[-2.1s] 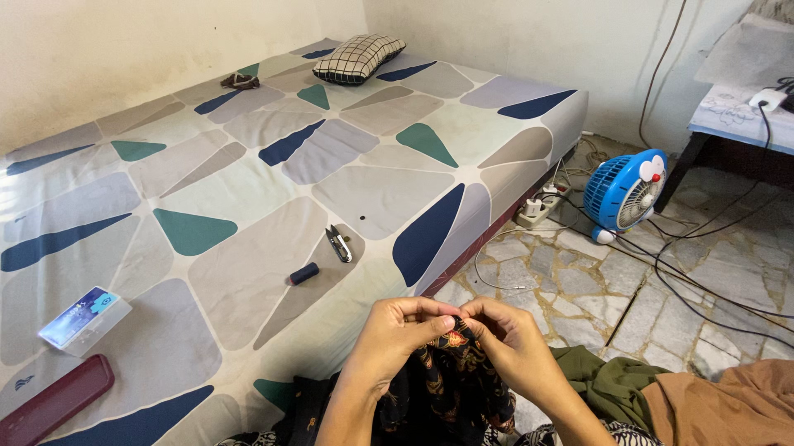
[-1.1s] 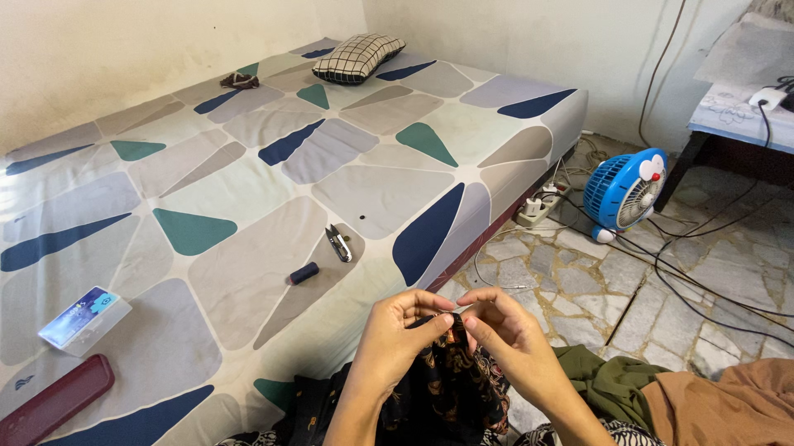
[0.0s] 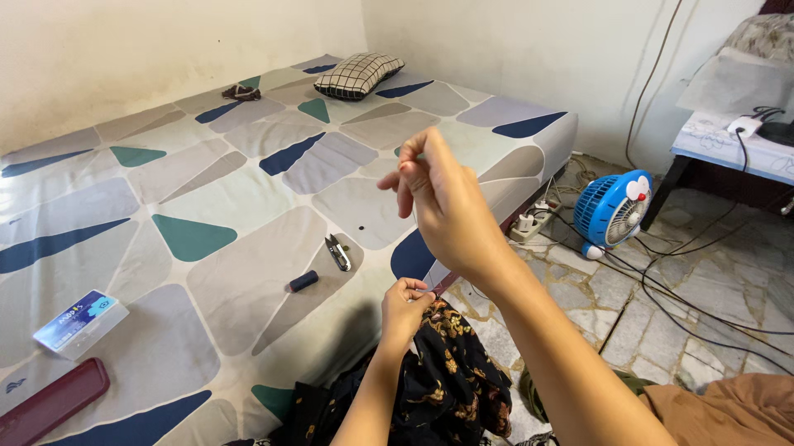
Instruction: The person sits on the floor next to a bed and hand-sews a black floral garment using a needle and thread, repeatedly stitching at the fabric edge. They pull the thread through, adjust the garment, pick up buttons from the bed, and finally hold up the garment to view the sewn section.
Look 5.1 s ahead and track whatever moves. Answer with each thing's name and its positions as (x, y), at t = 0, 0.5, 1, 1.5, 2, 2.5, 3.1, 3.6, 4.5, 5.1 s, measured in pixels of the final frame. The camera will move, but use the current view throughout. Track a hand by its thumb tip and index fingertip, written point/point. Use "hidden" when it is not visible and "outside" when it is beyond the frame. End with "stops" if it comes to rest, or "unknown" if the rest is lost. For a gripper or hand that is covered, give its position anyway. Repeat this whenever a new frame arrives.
black floral garment: (440, 378) (438, 376) (436, 388) (437, 390) (437, 391) (443, 393) (439, 387) (442, 390) (442, 394) (441, 398)
sewing needle with thread: (402, 159) (495, 123) (440, 300) (443, 303) (442, 304) (438, 307) (455, 283) (438, 312) (460, 319) (472, 323)
left hand: (434, 291)/(427, 286) (428, 291)/(419, 285) (435, 305)/(427, 292) (436, 305)/(425, 290) (437, 306)/(424, 284) (434, 313)/(427, 283) (432, 316)/(411, 282) (437, 320)/(417, 286) (450, 332)/(432, 289) (455, 348)/(435, 301)
right hand: (401, 153)/(400, 163) (504, 123)/(504, 126) (449, 315)/(451, 305) (450, 316)/(452, 303) (449, 317)/(453, 306) (448, 319)/(447, 306) (463, 287)/(462, 287) (444, 307)/(439, 316) (461, 314)/(449, 317) (488, 310)/(480, 311)

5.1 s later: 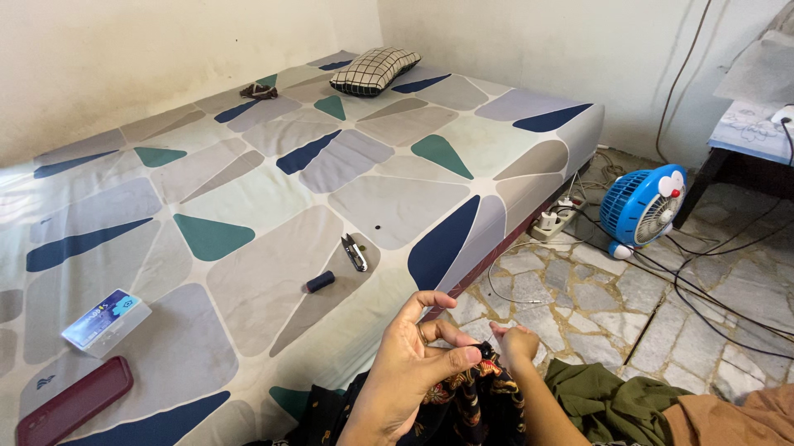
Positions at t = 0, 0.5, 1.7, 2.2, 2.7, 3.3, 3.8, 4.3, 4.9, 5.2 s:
black floral garment: (462, 406) (469, 397) (470, 406) (471, 408) (464, 408) (460, 391) (460, 385) (449, 396) (451, 403) (456, 403)
sewing needle with thread: (491, 325) (540, 220) (473, 337) (473, 339) (457, 334) (517, 196) (469, 266) (453, 318) (450, 322) (446, 321)
left hand: (476, 354)/(454, 304) (467, 348)/(445, 305) (465, 348)/(442, 293) (464, 346)/(445, 297) (457, 336)/(440, 296) (434, 329)/(419, 309) (435, 319)/(419, 302) (441, 317)/(423, 294) (445, 325)/(434, 304) (446, 329)/(436, 315)
right hand: (509, 311)/(500, 313) (541, 219)/(536, 223) (475, 341)/(477, 341) (479, 345)/(478, 344) (470, 346)/(471, 337) (523, 183)/(528, 196) (479, 274)/(474, 267) (460, 330)/(461, 319) (456, 332)/(459, 322) (452, 315)/(464, 311)

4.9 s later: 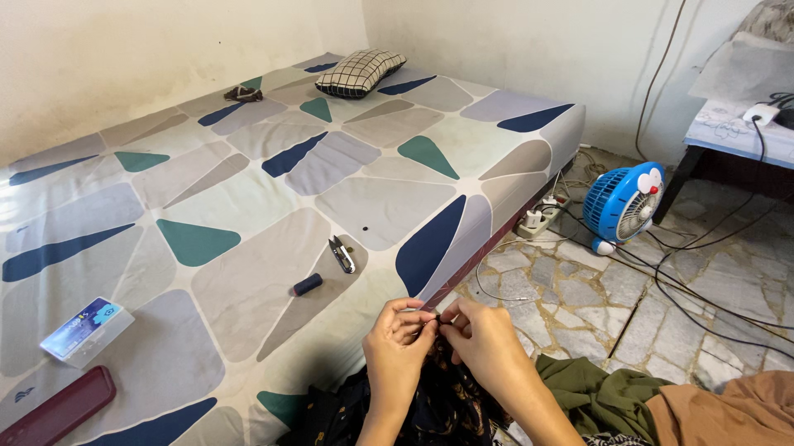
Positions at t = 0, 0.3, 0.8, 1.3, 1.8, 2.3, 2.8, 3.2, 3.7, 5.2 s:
sewing needle with thread: (438, 321) (434, 320) (440, 322) (445, 321) (466, 300) (490, 278) (449, 334) (446, 339) (448, 333) (562, 332)
left hand: (433, 324)/(423, 304) (434, 328)/(424, 314) (438, 334)/(423, 333) (449, 348)/(430, 319) (461, 361)/(439, 320) (454, 356)/(432, 311) (447, 351)/(426, 306) (445, 351)/(427, 307) (440, 343)/(426, 306) (417, 324)/(402, 308)
right hand: (445, 330)/(447, 321) (440, 314)/(452, 310) (447, 316)/(442, 327) (453, 296)/(438, 296) (461, 323)/(436, 327) (489, 270)/(485, 271) (455, 331)/(454, 332) (454, 339)/(453, 340) (455, 338)/(453, 338) (581, 306)/(560, 304)

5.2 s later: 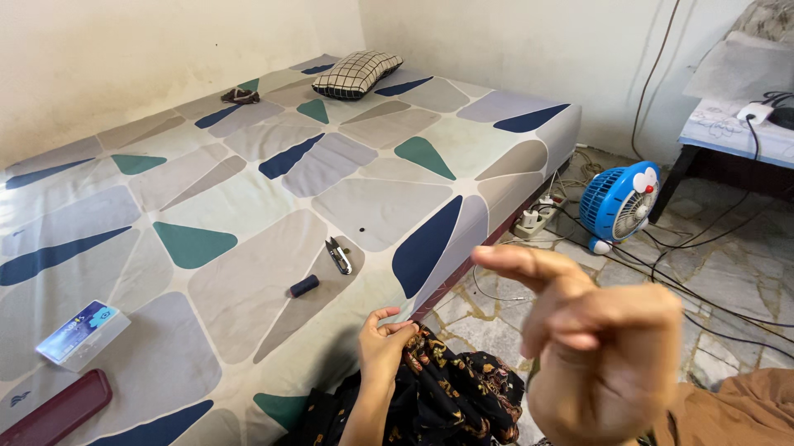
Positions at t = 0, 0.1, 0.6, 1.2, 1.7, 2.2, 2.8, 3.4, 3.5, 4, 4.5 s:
black floral garment: (440, 390) (442, 390) (436, 396) (435, 399) (434, 403) (435, 405) (444, 406) (446, 385) (457, 385) stops
sewing needle with thread: (553, 332) (590, 338) (436, 316) (434, 319) (436, 323) (429, 319) (432, 331) (441, 310) (434, 318) (435, 336) (456, 320)
left hand: (414, 325)/(400, 309) (414, 322)/(397, 307) (424, 319)/(405, 297) (422, 320)/(406, 298) (430, 327)/(414, 305) (431, 328)/(414, 310) (432, 349)/(414, 327) (423, 343)/(408, 323) (429, 341)/(415, 320) (432, 347)/(424, 327) (454, 341)/(433, 313)
right hand: (571, 306)/(552, 304) (615, 335)/(605, 318) (451, 322)/(452, 315) (446, 331)/(447, 319) (446, 333)/(443, 328) (445, 342)/(442, 329) (431, 340)/(432, 333) (445, 314)/(448, 309) (439, 314)/(439, 321) (440, 330)/(441, 342) (472, 298)/(463, 297)

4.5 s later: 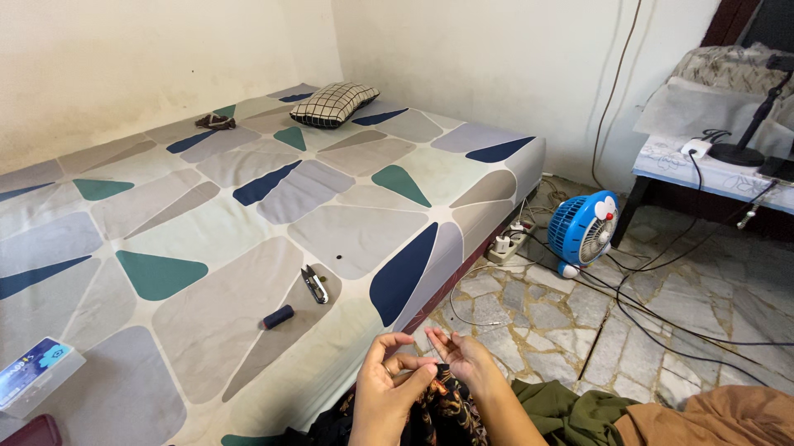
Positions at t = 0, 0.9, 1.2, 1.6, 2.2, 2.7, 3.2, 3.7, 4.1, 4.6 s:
black floral garment: (434, 415) (415, 410) (425, 406) (428, 407) (425, 410) (425, 412) (421, 418) stops
sewing needle with thread: (434, 347) (547, 300) (475, 285) (417, 319) (418, 346) (434, 333) (419, 352) stops
left hand: (432, 370)/(411, 341) (393, 375)/(396, 372) (408, 352)/(410, 353) (407, 352)/(411, 351) (409, 353)/(410, 349) (408, 363)/(408, 356) stops
right hand: (449, 324)/(441, 323) (566, 277)/(566, 279) (473, 285)/(470, 285) (420, 321)/(416, 320) (423, 347)/(422, 349) (440, 339)/(441, 333) (434, 351)/(424, 348) (432, 355)/(425, 351) stops

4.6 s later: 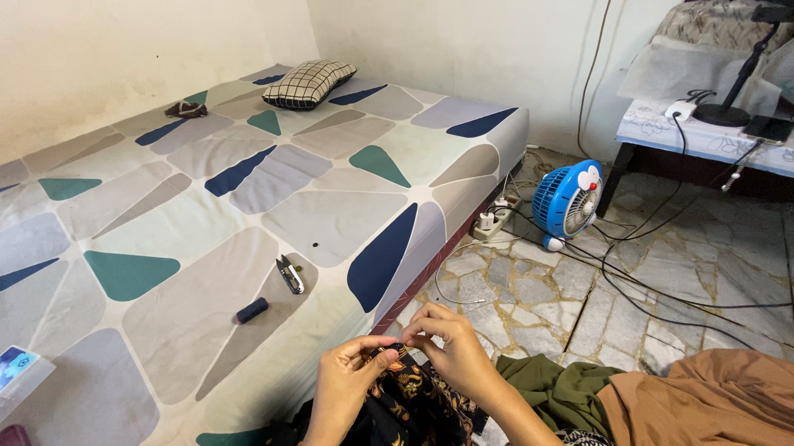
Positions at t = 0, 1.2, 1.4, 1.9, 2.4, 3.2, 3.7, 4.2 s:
sewing needle with thread: (401, 342) (401, 345) (400, 342) (398, 340) (400, 335) (402, 256) (477, 267) (423, 276)
left hand: (394, 352)/(395, 341) (394, 352)/(394, 343) (391, 350)/(388, 338) (388, 342)/(392, 345) (390, 350)/(391, 346) (383, 348)/(380, 337) (369, 347)/(371, 343) (381, 342)/(381, 331)
right hand: (411, 344)/(407, 340) (405, 348)/(405, 346) (404, 345)/(405, 344) (400, 349)/(399, 350) (401, 340)/(396, 332) (408, 251)/(403, 256) (481, 261)/(483, 259) (437, 283)/(425, 275)

